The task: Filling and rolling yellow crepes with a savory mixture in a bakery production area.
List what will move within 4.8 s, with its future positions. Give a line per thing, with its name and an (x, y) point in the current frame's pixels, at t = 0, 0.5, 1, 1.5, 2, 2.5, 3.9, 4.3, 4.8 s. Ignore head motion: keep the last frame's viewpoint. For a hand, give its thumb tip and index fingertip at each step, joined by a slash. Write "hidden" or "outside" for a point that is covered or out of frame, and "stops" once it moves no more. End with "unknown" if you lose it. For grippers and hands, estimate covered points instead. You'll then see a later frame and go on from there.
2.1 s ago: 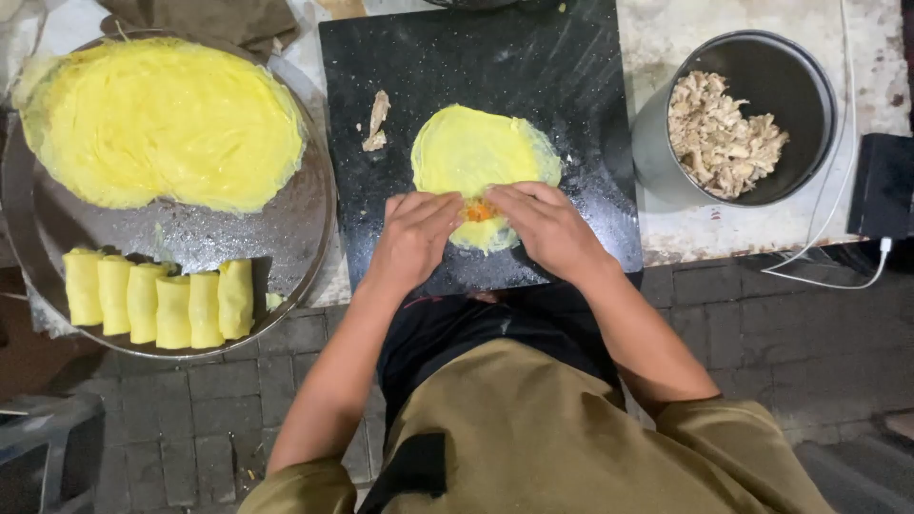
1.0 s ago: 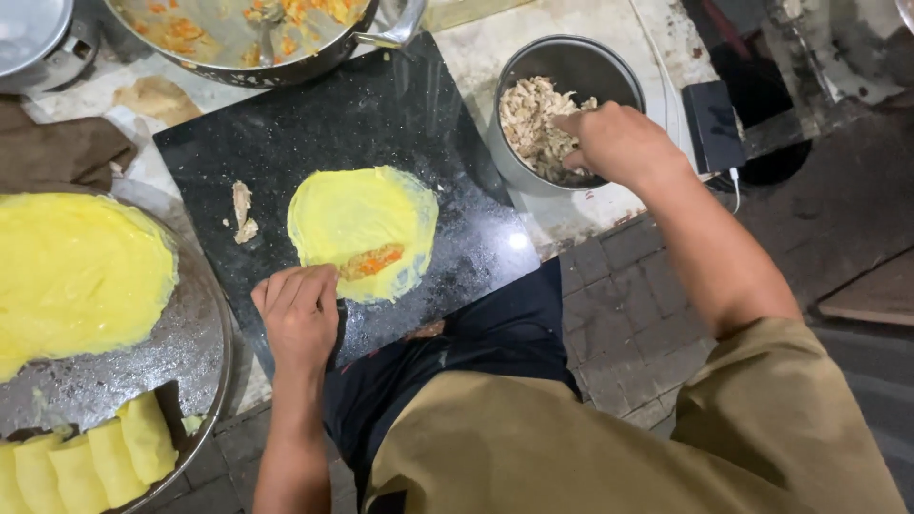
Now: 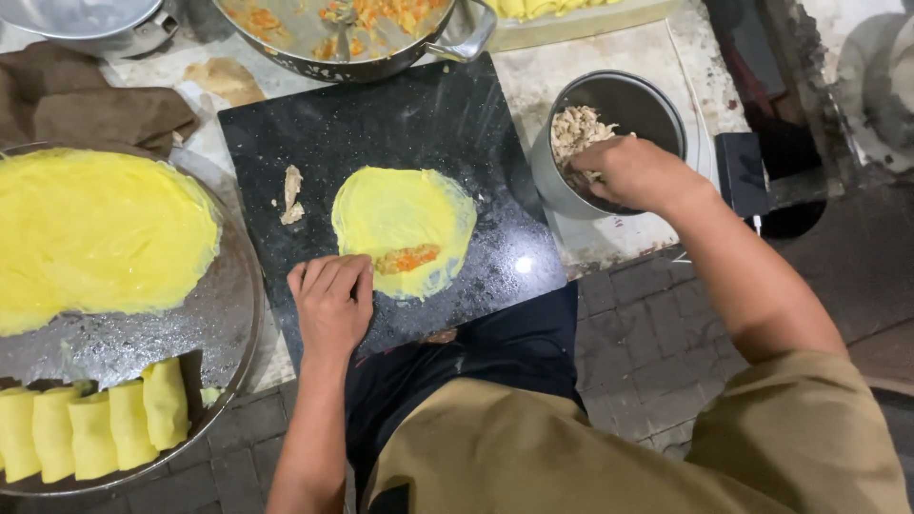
pinch of shredded chicken: hidden (631, 141) (394, 247) (402, 257) stops
left hand: (369, 265)/(370, 260) (360, 269)/(360, 268) (367, 275)/(355, 256) (389, 265)/(387, 253) (374, 268)/(383, 260) (303, 221)/(277, 207) (387, 260)/(391, 257) (396, 277)/(392, 266) (394, 285)/(380, 272)
right hand: (595, 191)/(575, 168) (617, 158)/(606, 144) (390, 249)/(372, 243) (408, 259)/(390, 250) (423, 249)/(414, 250) (451, 204)/(439, 184) (512, 232)/(507, 214) (594, 184)/(585, 178) (591, 181)/(578, 168)

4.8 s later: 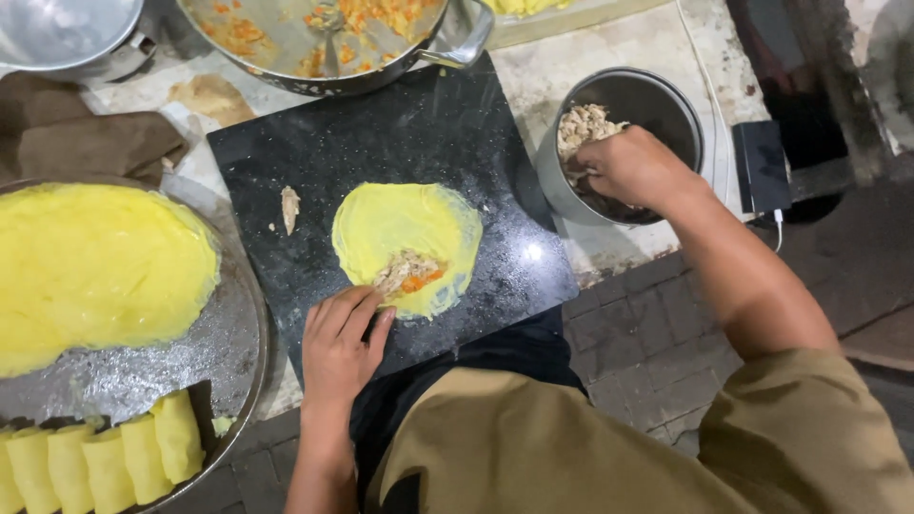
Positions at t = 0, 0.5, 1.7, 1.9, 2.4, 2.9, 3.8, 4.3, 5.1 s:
strip of shredded chicken: hidden (527, 212) (423, 265) (423, 264) (412, 265) hidden hidden hidden hidden
small chicken chunk: hidden hidden hidden hidden hidden (426, 241) (339, 253) (297, 259) (297, 259)
left hand: (395, 310)/(381, 297) (381, 302)/(377, 289) (411, 270)/(416, 264) (418, 274)/(418, 271) (390, 285)/(389, 264) (415, 248)/(419, 232) (283, 248)/(284, 236) (374, 283)/(372, 268) (412, 264)/(418, 265)
right hand: (597, 182)/(584, 169) (532, 219)/(526, 204) (435, 259)/(425, 252) (433, 261)/(422, 249) (426, 268)/(417, 248) (436, 242)/(423, 229) (444, 261)/(410, 253) (442, 268)/(424, 256) (472, 257)/(446, 253)

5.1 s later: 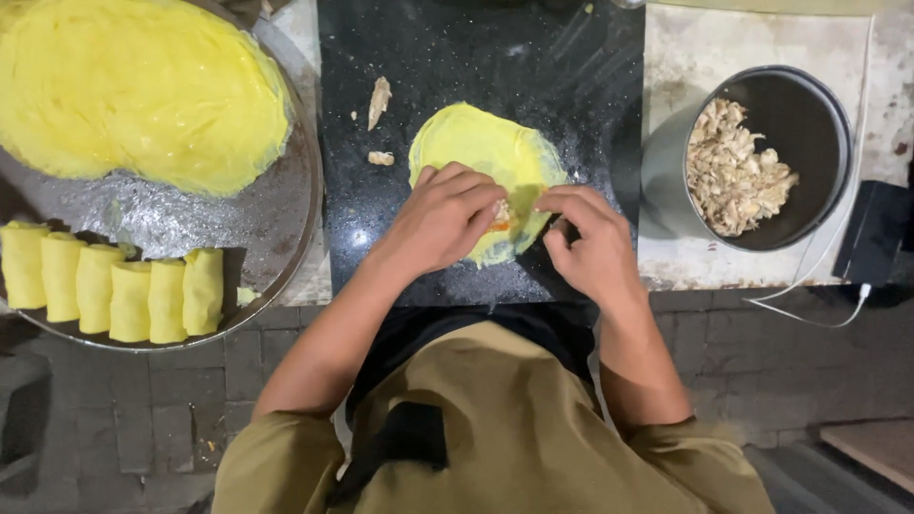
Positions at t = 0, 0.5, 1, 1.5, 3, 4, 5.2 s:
left hand: (496, 205)/(500, 208) (501, 212)/(509, 195) (490, 229)/(512, 225) (456, 267)/(449, 254) (463, 243)/(464, 252) (470, 221)/(468, 223) (474, 167)/(476, 169)
right hand: (559, 220)/(534, 207) (527, 220)/(513, 211) (528, 210)/(526, 189) (516, 215)/(511, 205) (491, 245)/(492, 239) (484, 229)/(493, 214) (493, 217)/(507, 170)

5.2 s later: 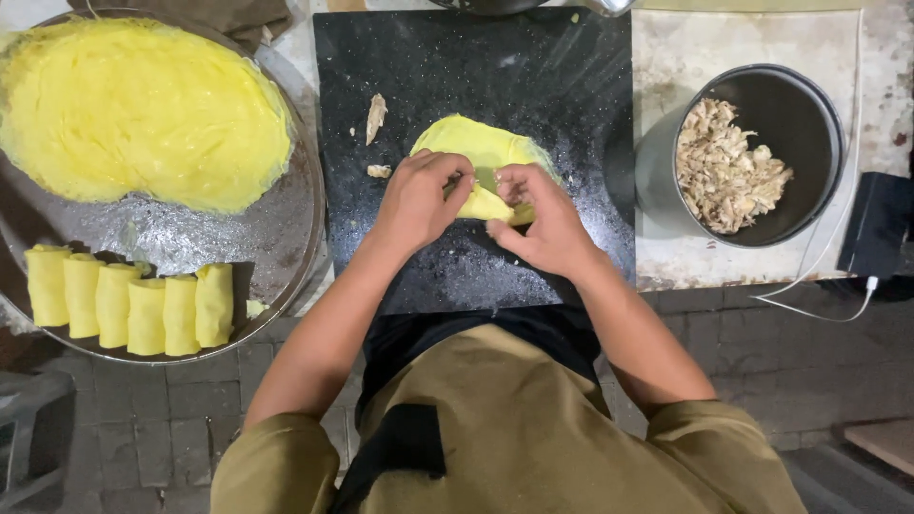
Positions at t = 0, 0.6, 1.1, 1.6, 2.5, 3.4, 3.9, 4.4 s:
left hand: (469, 177)/(471, 179) (446, 168)/(451, 157) (476, 207)/(482, 190) (471, 205)/(469, 180) (429, 209)/(429, 203) (451, 231)/(450, 224) (464, 219)/(472, 197) (443, 149)/(424, 112)
right hand: (490, 225)/(500, 179) (484, 203)/(490, 179) (499, 195)/(496, 185) (482, 212)/(482, 190) (520, 205)/(513, 197) (480, 234)/(470, 216) (483, 216)/(467, 187) (513, 150)/(542, 115)

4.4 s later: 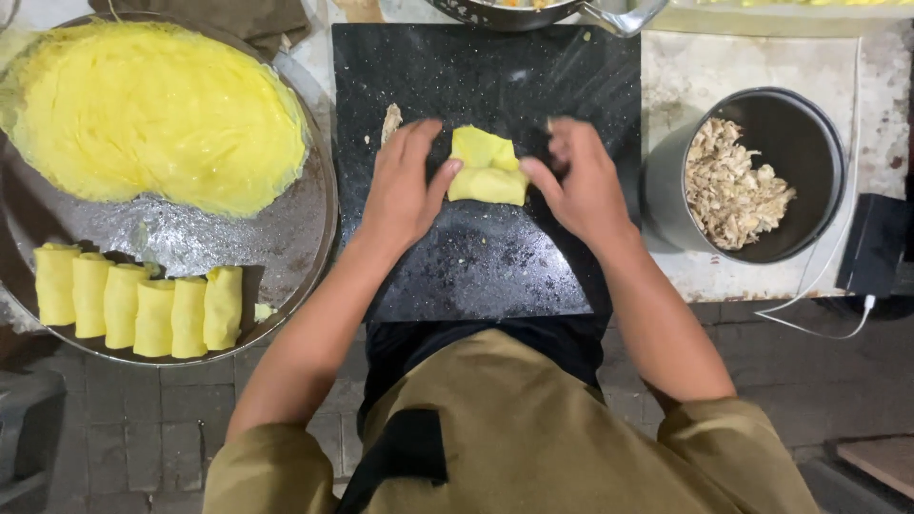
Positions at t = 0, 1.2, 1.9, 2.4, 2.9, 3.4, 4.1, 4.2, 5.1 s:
yellow crepe: (486, 168) (483, 163) (483, 154) (484, 147) (487, 164) (488, 167) (486, 145) (486, 144) (499, 198)
left hand: (458, 160)/(441, 123) (465, 161)/(459, 150) (473, 168)/(471, 145) (485, 162)/(478, 126) (486, 188)/(487, 159) (480, 157)/(478, 153) (483, 165)/(475, 127) (481, 158)/(475, 120) (499, 228)/(479, 160)
right hand: (526, 163)/(555, 130) (501, 163)/(508, 150) (503, 146)/(494, 137) (492, 165)/(490, 137) (497, 184)/(494, 163) (498, 148)/(499, 147) (494, 145)/(498, 124) (486, 170)/(489, 123) (502, 218)/(496, 179)

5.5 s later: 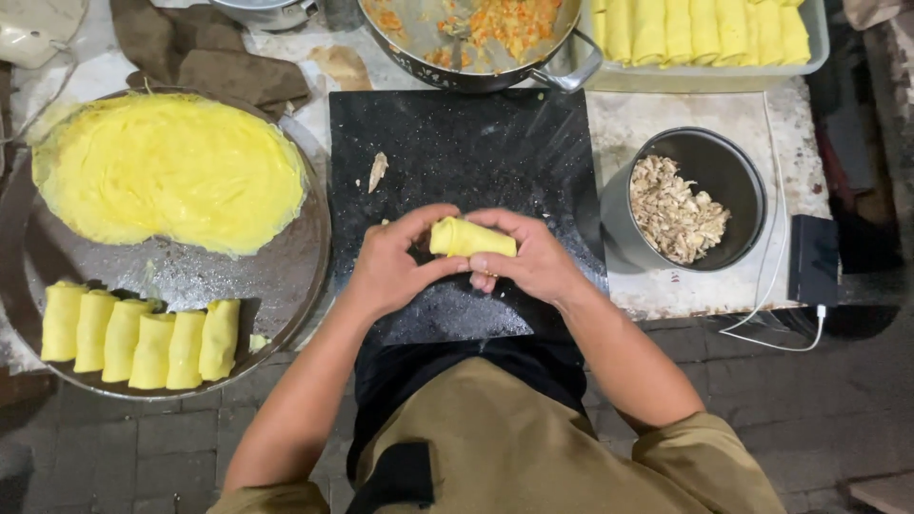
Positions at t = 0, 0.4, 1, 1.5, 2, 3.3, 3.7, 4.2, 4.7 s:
yellow crepe: (473, 240) (465, 249) (469, 247) (640, 178) (804, 15) hidden (241, 302) (212, 343) (222, 322)
left hand: (465, 263)/(455, 207) (441, 258)/(445, 214) (446, 251)/(439, 204) (451, 296)/(431, 257) (436, 290)/(416, 268) (408, 305)/(399, 286) (242, 360)/(221, 349) (232, 344)/(183, 342) (227, 345)/(201, 345)
right hand: (474, 266)/(463, 222) (473, 277)/(457, 230) (474, 260)/(460, 228) (670, 207)/(620, 150) (817, 9)/outside (537, 74)/(507, 41) (258, 303)/(217, 296) (223, 333)/(218, 333) (245, 305)/(223, 297)

